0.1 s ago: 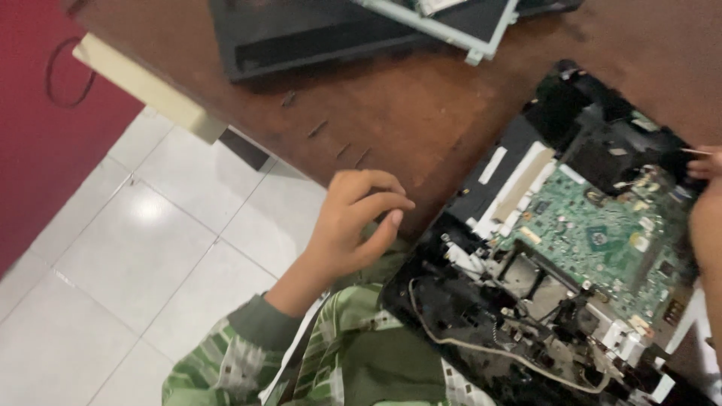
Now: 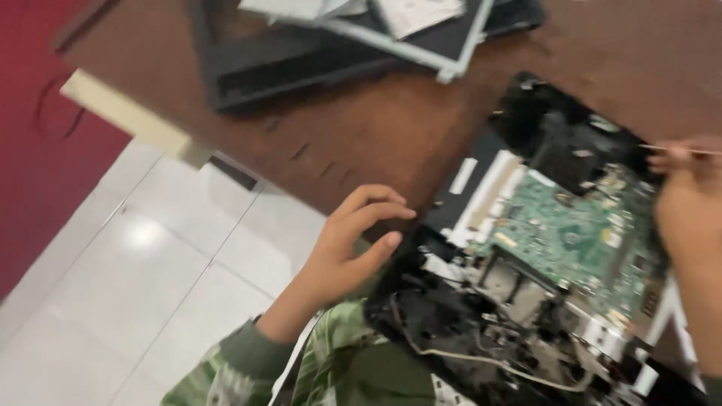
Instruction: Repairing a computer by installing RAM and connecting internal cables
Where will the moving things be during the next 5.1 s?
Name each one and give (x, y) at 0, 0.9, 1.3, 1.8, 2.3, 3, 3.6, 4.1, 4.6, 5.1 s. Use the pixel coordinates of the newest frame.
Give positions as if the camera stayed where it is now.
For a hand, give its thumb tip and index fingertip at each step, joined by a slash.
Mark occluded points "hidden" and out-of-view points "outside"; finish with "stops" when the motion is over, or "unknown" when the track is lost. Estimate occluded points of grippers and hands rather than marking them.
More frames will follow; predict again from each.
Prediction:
orange-handled screwdriver: (694, 151) outside outside outside outside outside outside outside outside outside
left hand: (397, 231)/(411, 216) (430, 224)/(451, 210) (427, 227)/(451, 212) (424, 230)/(434, 193) (401, 229)/(410, 177) (399, 226)/(409, 176) outside outside outside outside
right hand: (677, 147)/(678, 148) outside outside outside outside/(711, 265) (704, 240)/(691, 233) (671, 239)/(676, 238) (683, 234)/(670, 238) (673, 236)/(692, 223) (686, 232)/(681, 235)

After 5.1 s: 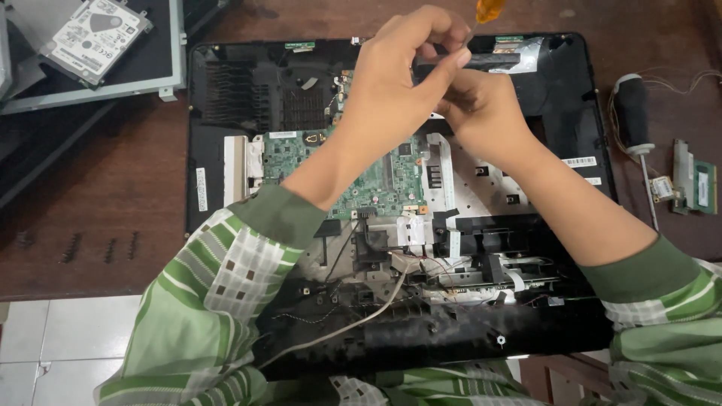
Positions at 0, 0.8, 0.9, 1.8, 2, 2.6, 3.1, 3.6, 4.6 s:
orange-handled screwdriver: (485, 14) (465, 21) (475, 12) (486, 17) (482, 24) (476, 37) (489, 30) (483, 29) (584, 8)
left hand: (458, 55)/(463, 42) (465, 67)/(445, 59) (455, 60)/(461, 42) (456, 65)/(452, 67) (461, 74)/(443, 72) (450, 83)/(443, 73) (463, 79)/(448, 81) (452, 78)/(463, 70) (407, 83)/(432, 76)
right hand: (433, 97)/(431, 103) (441, 104)/(430, 99) (446, 104)/(429, 98) (424, 111)/(415, 92) (432, 102)/(438, 108) (437, 108)/(425, 104) (441, 109)/(445, 113) (439, 108)/(446, 115) (458, 60)/(458, 66)

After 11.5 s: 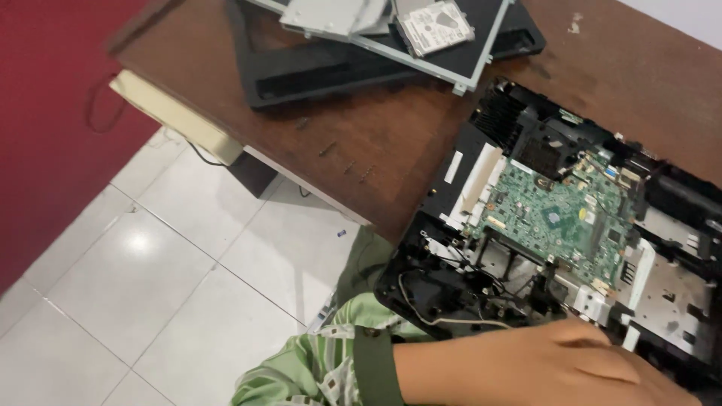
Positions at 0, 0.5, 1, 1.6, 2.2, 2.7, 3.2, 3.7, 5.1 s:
open black computer chassis with green motherboard: (592, 248) (592, 248) (592, 248) (592, 248) (592, 248) (593, 276) (604, 266) stops
left hand: outside outside/(616, 405) (578, 397)/(568, 393) (550, 327)/(545, 305) (471, 250)/(448, 193) (465, 244)/(449, 200) (459, 228)/(454, 204) (471, 223)/(451, 218) (437, 255)/(431, 228)

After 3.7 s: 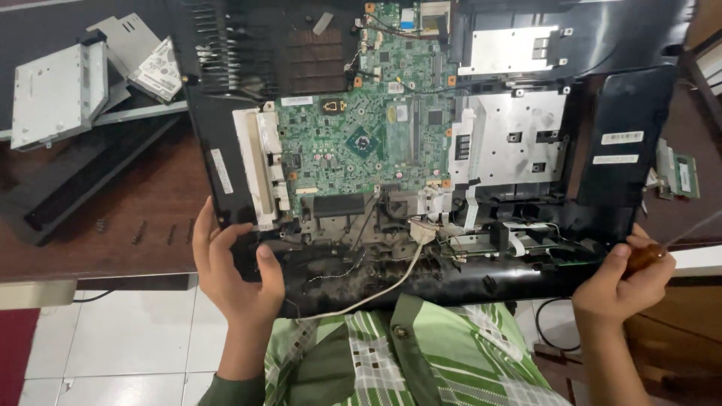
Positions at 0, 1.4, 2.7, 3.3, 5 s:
orange-handled screwdriver: (660, 249) (667, 255) (654, 239) (677, 224) (487, 298)
open black computer chassis with green motherboard: (429, 147) (430, 150) (421, 198) (424, 207) (440, 210)
left hand: (258, 243)/(250, 228) (265, 263)/(245, 238) (258, 281)/(240, 261) (252, 287)/(238, 256) (204, 229)/(187, 164)
right hand: (626, 248)/(636, 242) (629, 253)/(644, 244) (623, 242)/(630, 234) (637, 231)/(647, 219) (477, 304)/(486, 284)

